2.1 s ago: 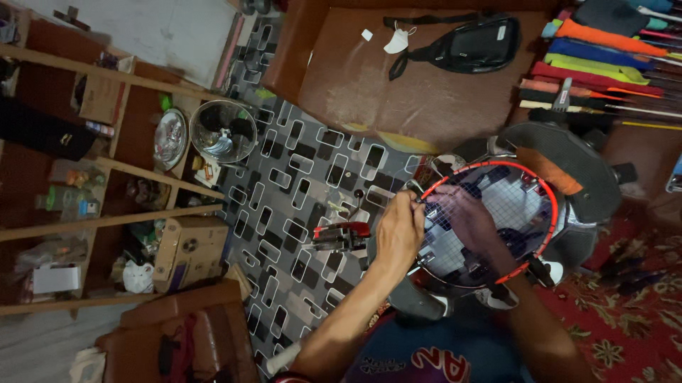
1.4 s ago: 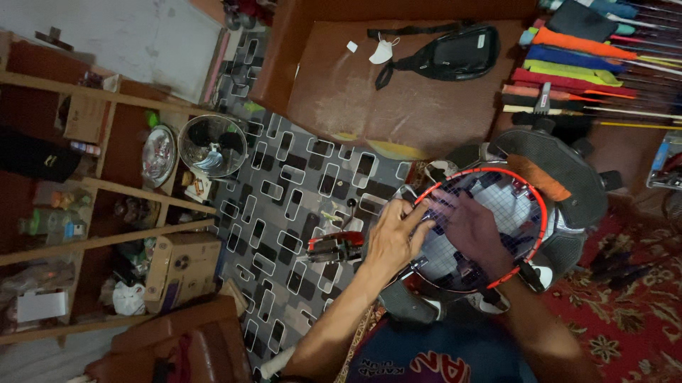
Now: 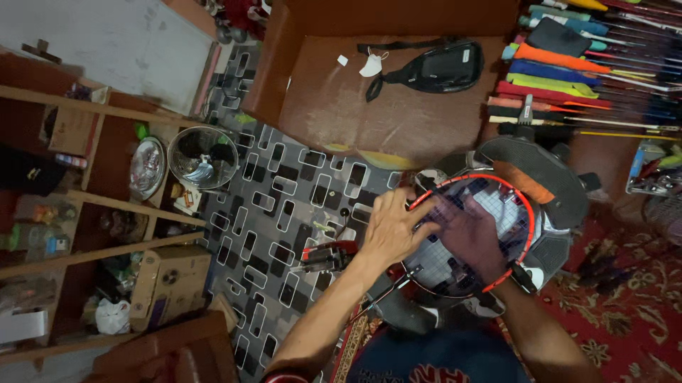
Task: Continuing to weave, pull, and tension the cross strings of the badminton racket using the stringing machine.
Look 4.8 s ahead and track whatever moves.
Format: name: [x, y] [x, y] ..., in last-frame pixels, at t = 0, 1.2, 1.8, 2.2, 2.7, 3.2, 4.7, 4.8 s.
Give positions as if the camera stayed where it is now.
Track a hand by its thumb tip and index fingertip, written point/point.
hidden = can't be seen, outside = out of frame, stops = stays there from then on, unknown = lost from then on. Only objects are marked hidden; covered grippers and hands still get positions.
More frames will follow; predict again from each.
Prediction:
grey stringing machine turntable: [480, 236] [469, 241] [476, 244] [477, 243] [476, 242] [477, 241] [454, 246] [453, 245]
thin racket string: [428, 206] [437, 199] [443, 180] [448, 181] [453, 180] [452, 138] [423, 202] [422, 204]
left hand: [439, 233]/[435, 206] [449, 224]/[439, 204] [445, 176]/[450, 172] [445, 191]/[444, 192] [454, 196]/[455, 194] [454, 104]/[458, 112] [382, 249]/[386, 252] [384, 249]/[387, 253]
right hand: [470, 202]/[443, 203] [490, 200]/[453, 192] [497, 202]/[456, 192] [498, 197]/[457, 190] [498, 199]/[459, 192] [503, 199]/[467, 189] [467, 193]/[477, 197] [462, 199]/[472, 198]

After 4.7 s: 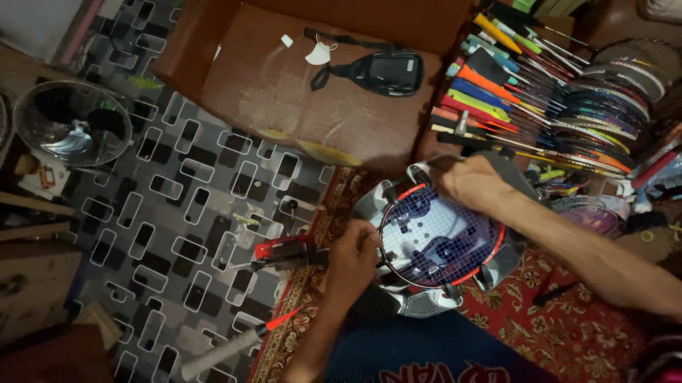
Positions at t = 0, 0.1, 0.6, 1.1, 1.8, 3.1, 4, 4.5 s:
thin racket string: [410, 197] [411, 199] [420, 199] [431, 197] [471, 196] [473, 196] [481, 199] [482, 203]
left hand: [376, 243]/[380, 246] [376, 243]/[380, 246] [376, 228]/[382, 233] [388, 223]/[392, 226] [443, 203]/[449, 200] [458, 206]/[459, 205] [470, 209]/[476, 206] [475, 220]/[478, 207]
right hand: [443, 191]/[451, 195] [442, 196]/[450, 196] [461, 195]/[464, 192] [470, 208]/[470, 186] [484, 209]/[496, 199] [484, 202]/[482, 211] [491, 197]/[493, 189] [484, 204]/[483, 197]

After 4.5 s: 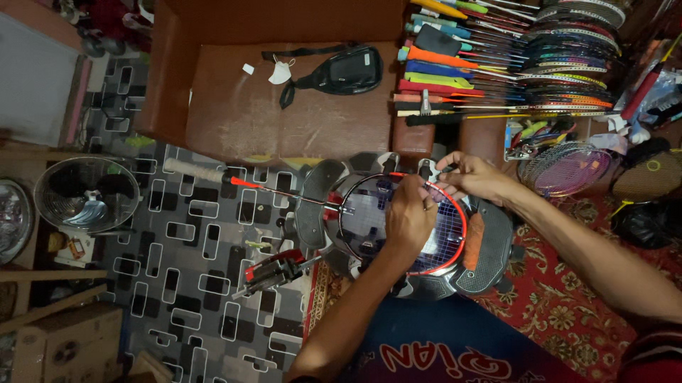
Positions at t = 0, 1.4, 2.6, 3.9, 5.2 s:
orange and black badminton racket: [403, 223] [398, 228] [336, 343] hidden [375, 227]
grey stringing machine turntable: [403, 229] [400, 233] [334, 358] hidden [376, 235]
thin racket string: [433, 183] hidden hidden [278, 223] [224, 294]
left hand: [427, 202]/[424, 190] [316, 213]/[305, 199] outside [269, 223]/[274, 227] [194, 319]/[205, 325]
right hand: [438, 182]/[439, 176] [612, 47]/[590, 51] outside unknown

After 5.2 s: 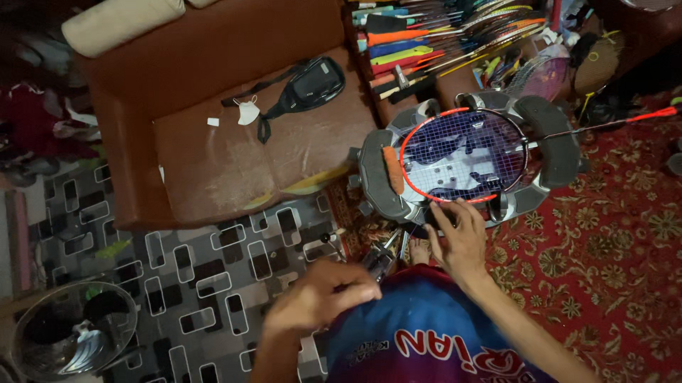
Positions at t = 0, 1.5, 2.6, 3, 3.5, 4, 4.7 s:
thin racket string: [386, 261] [418, 193] [424, 190] [427, 187] [430, 190] stops
left hand: [375, 295]/[380, 305] [415, 198]/[415, 199] [426, 196]/[411, 186] [422, 194]/[425, 190] [429, 197]/[432, 195] [428, 200]/[430, 201] [427, 205]/[441, 202]
right hand: [429, 232]/[435, 212] [430, 206]/[429, 206] [429, 206]/[430, 205] [430, 203]/[428, 201] [434, 207]/[431, 200] [434, 209]/[433, 205] [439, 208]/[438, 201]

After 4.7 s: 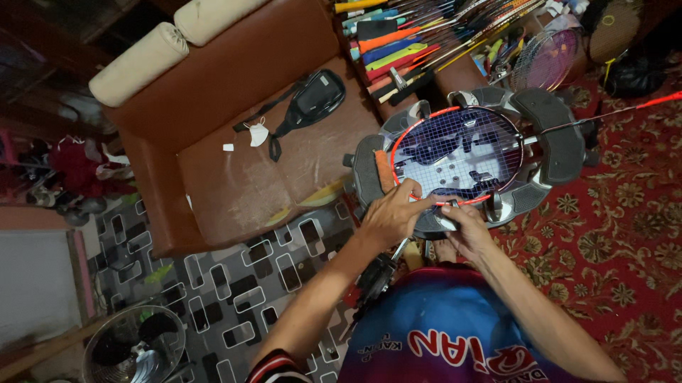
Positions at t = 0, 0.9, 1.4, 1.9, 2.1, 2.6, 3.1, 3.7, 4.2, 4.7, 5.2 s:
thin racket string: [428, 197] [456, 168] [470, 132] [436, 125] [437, 164] [442, 185] [444, 186] [451, 196] [450, 197] [450, 197] [457, 190]
left hand: [421, 213]/[436, 208] [448, 170]/[454, 178] [460, 105]/[472, 107] [420, 122]/[434, 113] [424, 161]/[435, 163] [438, 202]/[440, 192] [440, 201]/[442, 196] [441, 207]/[452, 204] [442, 209]/[449, 203] [451, 207]/[445, 209] [456, 197]/[458, 199]
right hand: [439, 213]/[438, 205] [440, 212]/[439, 198] [466, 218]/[450, 199] [453, 217]/[445, 204] [450, 214]/[448, 209] [451, 215]/[449, 211] stops

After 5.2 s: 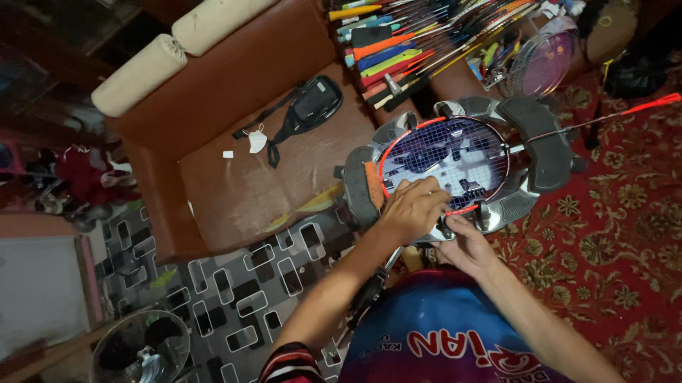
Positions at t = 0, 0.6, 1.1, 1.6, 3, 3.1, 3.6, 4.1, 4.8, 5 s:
thin racket string: [448, 199] [457, 172] [454, 171] [443, 172] [443, 201] [442, 203] [451, 205] [452, 202] [458, 199] [468, 190]
left hand: [445, 207]/[448, 209] [455, 168]/[458, 173] [439, 161]/[461, 162] [427, 168]/[446, 168] [442, 216]/[442, 207] [439, 217]/[439, 215] [442, 213]/[459, 211] [440, 211]/[463, 209] [453, 208]/[468, 210] [470, 207]/[475, 205]
right hand: [444, 223]/[445, 221] [495, 215]/[450, 207] [507, 213]/[456, 211] [506, 212]/[458, 212] [499, 211]/[457, 207] [499, 211]/[457, 206] [498, 212]/[461, 205] [497, 209]/[469, 206] [497, 207]/[477, 208] [498, 206]/[478, 208]

